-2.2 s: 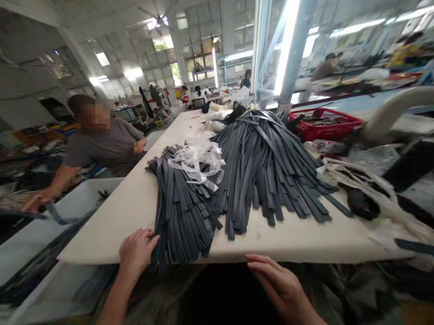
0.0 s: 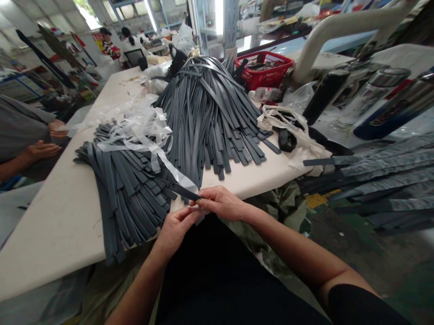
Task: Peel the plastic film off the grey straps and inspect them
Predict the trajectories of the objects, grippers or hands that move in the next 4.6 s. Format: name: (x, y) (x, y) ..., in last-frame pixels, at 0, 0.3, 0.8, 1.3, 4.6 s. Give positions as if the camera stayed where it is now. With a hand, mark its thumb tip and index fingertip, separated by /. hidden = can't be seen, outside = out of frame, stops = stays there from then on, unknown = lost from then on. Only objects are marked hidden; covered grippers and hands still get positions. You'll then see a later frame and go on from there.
grey strap: (191, 196) (203, 186) (217, 211) (230, 229) (240, 260)
clear plastic film sleeve: (168, 166) (170, 168) (167, 174) (164, 173) (225, 252)
left hand: (200, 213)/(203, 213) (209, 205)/(209, 210) (201, 188)/(203, 193) (210, 205)/(213, 206) (212, 210)/(208, 195)
right hand: (197, 202)/(192, 209) (209, 193)/(202, 198) (224, 219)/(225, 230) (244, 243)/(242, 251) (322, 234)/(305, 226)

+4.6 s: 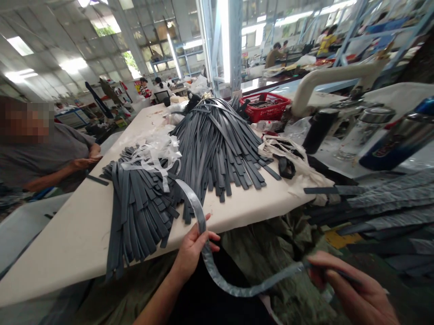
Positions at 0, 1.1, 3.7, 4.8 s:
grey strap: (234, 290) (191, 289) hidden hidden
clear plastic film sleeve: (218, 279) (190, 295) hidden hidden
left hand: (209, 230)/(207, 217) (189, 240)/(197, 235) (154, 213)/(159, 200) unknown
right hand: (321, 269)/(306, 260) (197, 205)/(185, 209) (238, 275)/(233, 269) (238, 245)/(223, 231)

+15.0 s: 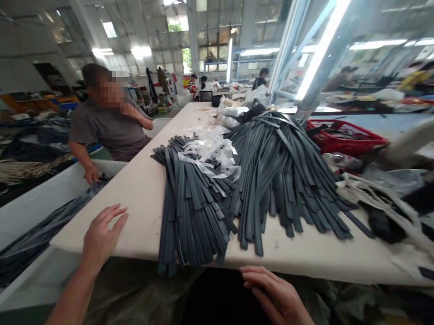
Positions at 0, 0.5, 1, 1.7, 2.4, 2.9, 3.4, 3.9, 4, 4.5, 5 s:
grey strap: hidden hidden hidden hidden hidden hidden (260, 238) (267, 272) (268, 273) (273, 274) outside
clear plastic film sleeve: hidden hidden hidden (257, 215) (249, 225) (247, 227) (230, 224) (213, 222) (216, 227) (219, 231) (254, 236)
left hand: (126, 216)/(126, 213) (218, 180)/(219, 180) unknown

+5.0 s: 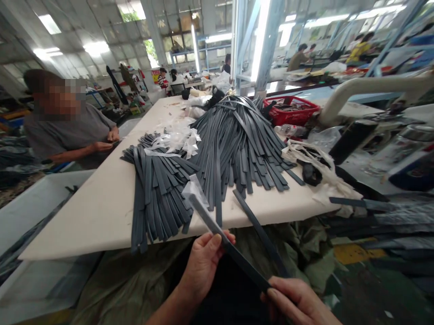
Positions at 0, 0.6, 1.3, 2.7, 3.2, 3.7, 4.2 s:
grey strap: (258, 278) (268, 294) (200, 201) (218, 228) (194, 224) (171, 220) (205, 282)
clear plastic film sleeve: (197, 199) (228, 227) (155, 130) (196, 202) (180, 207) (164, 211) (205, 282)
left hand: (225, 239)/(231, 238) (261, 277)/(265, 276) (138, 94)/(140, 97) (236, 244)/(242, 243) unknown
right hand: (264, 287)/(265, 310) (282, 308)/outside (211, 228)/(201, 226) (236, 250)/(229, 257) unknown

